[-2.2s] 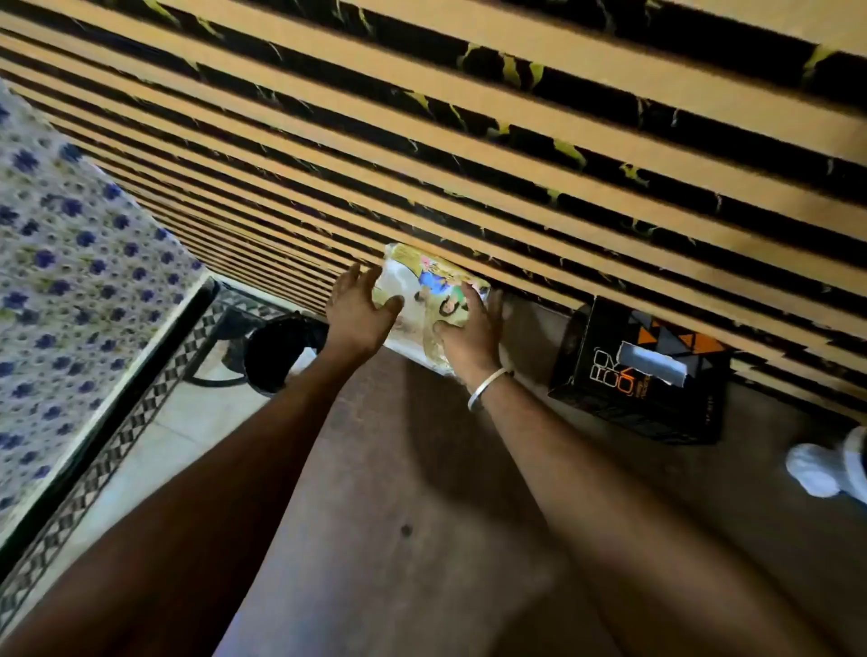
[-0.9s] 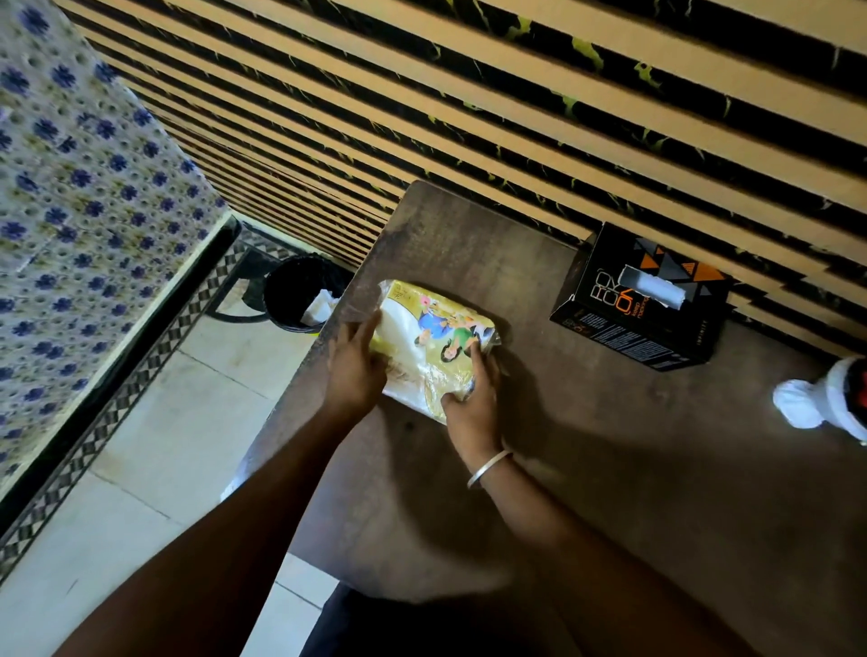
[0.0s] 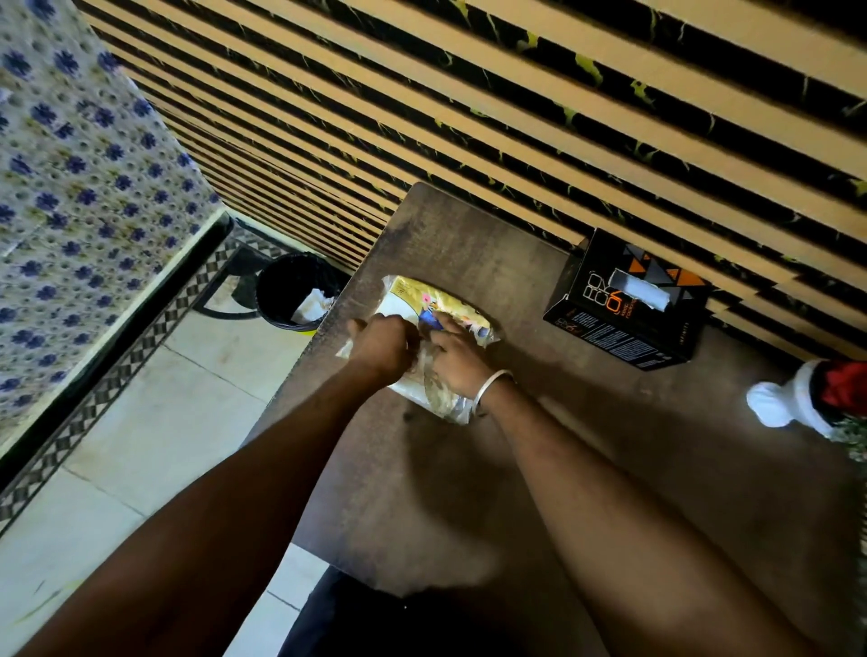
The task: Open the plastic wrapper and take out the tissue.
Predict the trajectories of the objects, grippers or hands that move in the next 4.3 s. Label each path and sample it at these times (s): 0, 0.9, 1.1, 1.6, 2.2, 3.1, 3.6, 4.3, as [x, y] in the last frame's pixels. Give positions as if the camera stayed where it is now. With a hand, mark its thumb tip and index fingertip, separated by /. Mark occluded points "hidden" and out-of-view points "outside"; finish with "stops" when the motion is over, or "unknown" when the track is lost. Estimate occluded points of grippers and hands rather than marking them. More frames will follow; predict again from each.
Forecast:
clear and yellow plastic wrapper: [427, 341] [418, 348] [421, 349] [415, 358] [413, 368] [405, 374] stops
white tissue stack with orange border: [424, 344] [415, 346] [417, 347] [416, 353] [415, 363] [406, 371] stops
left hand: [408, 350]/[415, 350] [360, 403]/[359, 372] [364, 406]/[365, 388] [414, 406]/[405, 429] [383, 435]/[394, 444] [418, 442]/[422, 436] [410, 438]/[418, 437] [395, 411]/[392, 431]
right hand: [434, 351]/[422, 339] [399, 417]/[410, 410] [408, 403]/[411, 401] [427, 419]/[412, 405] [420, 430]/[415, 405] [407, 426]/[406, 405] [411, 420]/[418, 395] [417, 440]/[408, 411]

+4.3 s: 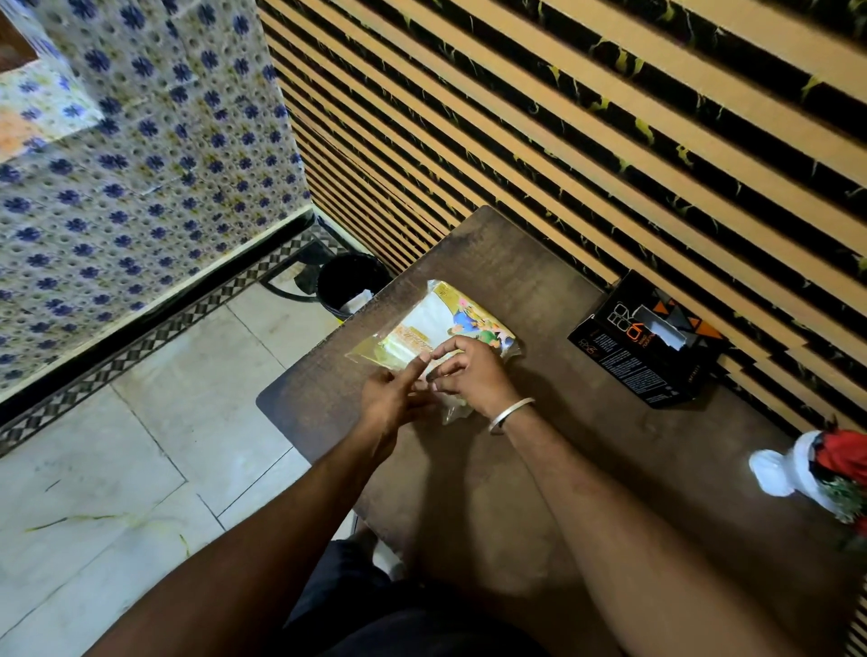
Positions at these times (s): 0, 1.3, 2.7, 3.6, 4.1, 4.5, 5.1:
clear and yellow plastic wrapper: [439, 333] [431, 347] [425, 344] [426, 358] [438, 348] [445, 345] [479, 341]
white tissue stack with orange border: [442, 331] [438, 341] [432, 343] [430, 356] [440, 349] [445, 348] [343, 336]
left hand: [427, 357]/[419, 377] [390, 410]/[395, 410] [390, 392]/[397, 387] [425, 381]/[408, 362] [428, 368]/[415, 351] [441, 366]/[444, 354] [327, 349]/[326, 337]
right hand: [437, 390]/[436, 362] [420, 411]/[411, 408] [431, 372]/[431, 371] [454, 335]/[487, 315] [455, 336]/[464, 328] [469, 335]/[473, 326] [514, 349]/[522, 336]

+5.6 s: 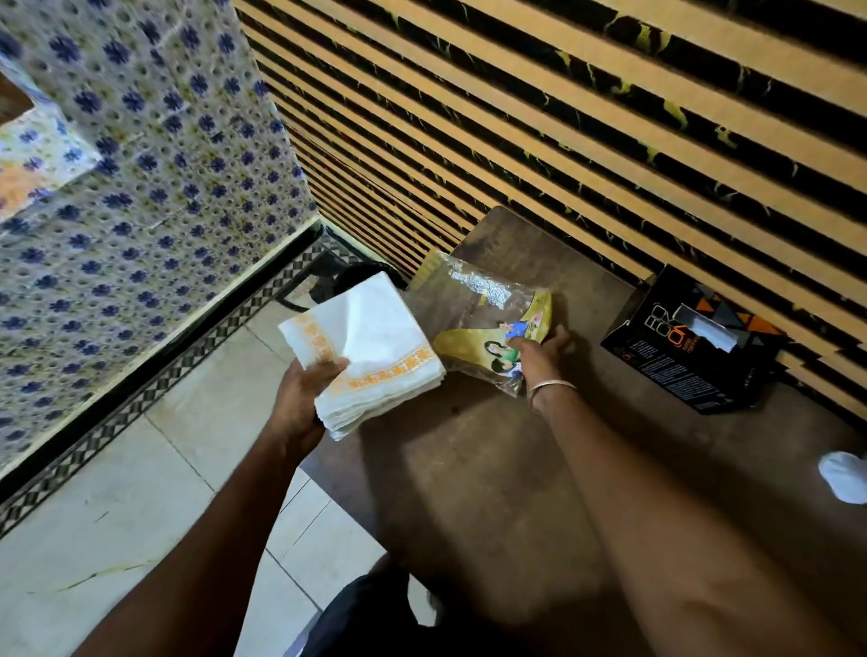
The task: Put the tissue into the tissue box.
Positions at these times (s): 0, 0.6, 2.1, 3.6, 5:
clear and yellow plastic wrapper: [481, 320] [482, 314] [531, 301] stops
white tissue stack with orange border: [363, 351] [393, 376] [501, 404] [488, 444] [491, 429]
left hand: [347, 370]/[349, 348] [371, 384]/[374, 363] [474, 413]/[468, 396] [455, 402]/[439, 382] [471, 417]/[434, 387]
right hand: [506, 343]/[554, 326] [476, 372]/[478, 329] [514, 427]/[534, 443] [517, 446]/[539, 443] [497, 459]/[521, 455]

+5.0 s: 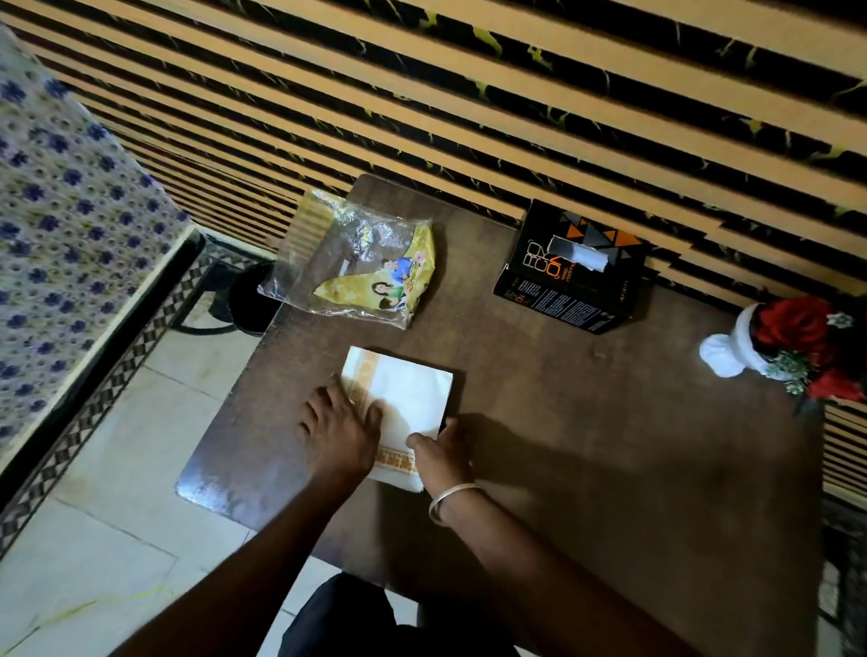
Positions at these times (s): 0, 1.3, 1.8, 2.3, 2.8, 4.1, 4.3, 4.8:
white tissue stack with orange border: [392, 410] [369, 398] stops
black and orange tissue box: [573, 265] [584, 267] [610, 394] [608, 424] [605, 425] [608, 439] [613, 444] [618, 448]
left hand: [378, 402]/[334, 381] [541, 288]/[532, 265] [547, 439]/[542, 386] [514, 463]/[504, 401] [520, 450]/[542, 404] [492, 456]/[517, 421] [498, 457]/[506, 458] [535, 505]/[511, 462]
right hand: [408, 437]/[439, 423] [597, 310]/[616, 296] [599, 472]/[659, 441] [589, 472]/[708, 434] [541, 465]/[563, 343] [536, 417]/[546, 363] [536, 415]/[551, 355] [532, 416]/[558, 357]

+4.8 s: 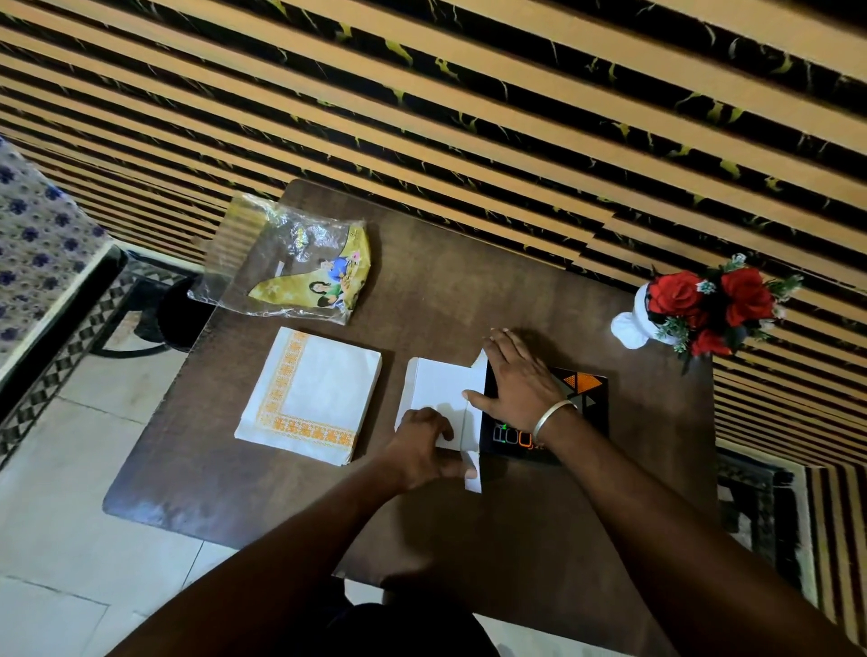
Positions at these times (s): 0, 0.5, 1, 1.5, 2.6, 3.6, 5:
white tissue stack with orange border: [310, 394] [310, 394] [317, 395] [317, 394] [325, 392] [422, 383] [450, 408]
black and orange tissue box: [542, 412] [537, 410] [537, 411] [536, 407] [532, 414] [531, 417] [510, 415]
left hand: [474, 472]/[451, 438] [469, 453]/[446, 419] [314, 377]/[270, 345] [309, 403]/[268, 381] [296, 402]/[304, 386] [367, 392]/[371, 385] [448, 405]/[463, 404]
right hand: [466, 391]/[486, 338] [472, 462]/[497, 347] [473, 459]/[492, 348] [473, 458]/[496, 346] [471, 465]/[489, 353] [469, 467]/[491, 357] [447, 462]/[469, 352]

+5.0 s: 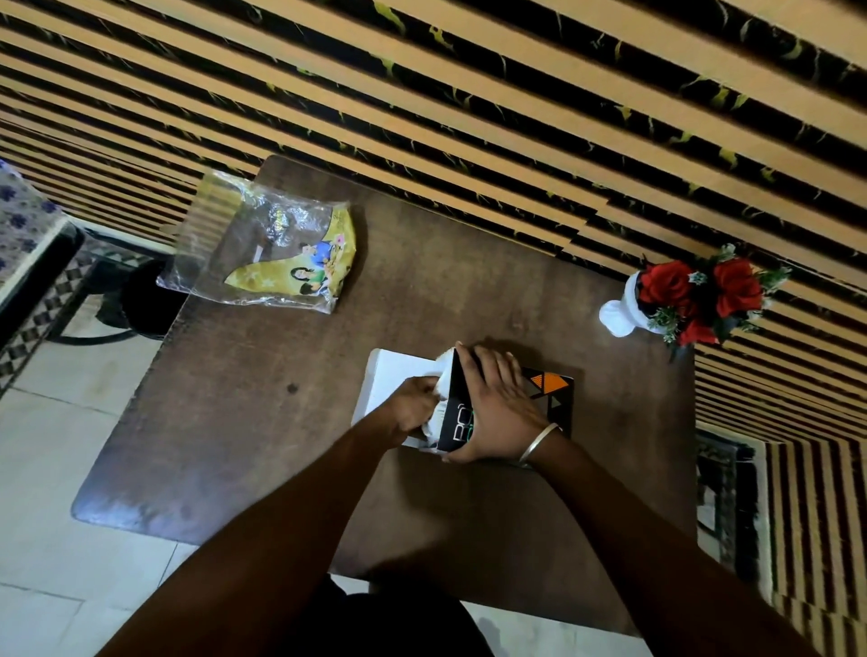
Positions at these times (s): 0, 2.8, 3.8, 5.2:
left hand: [439, 397]/[455, 396] [435, 403]/[421, 379] [384, 403]/[369, 367] [393, 423]/[381, 403]
right hand: [441, 458]/[462, 344] [439, 457]/[462, 345] [453, 472]/[467, 351] [436, 473]/[444, 355]

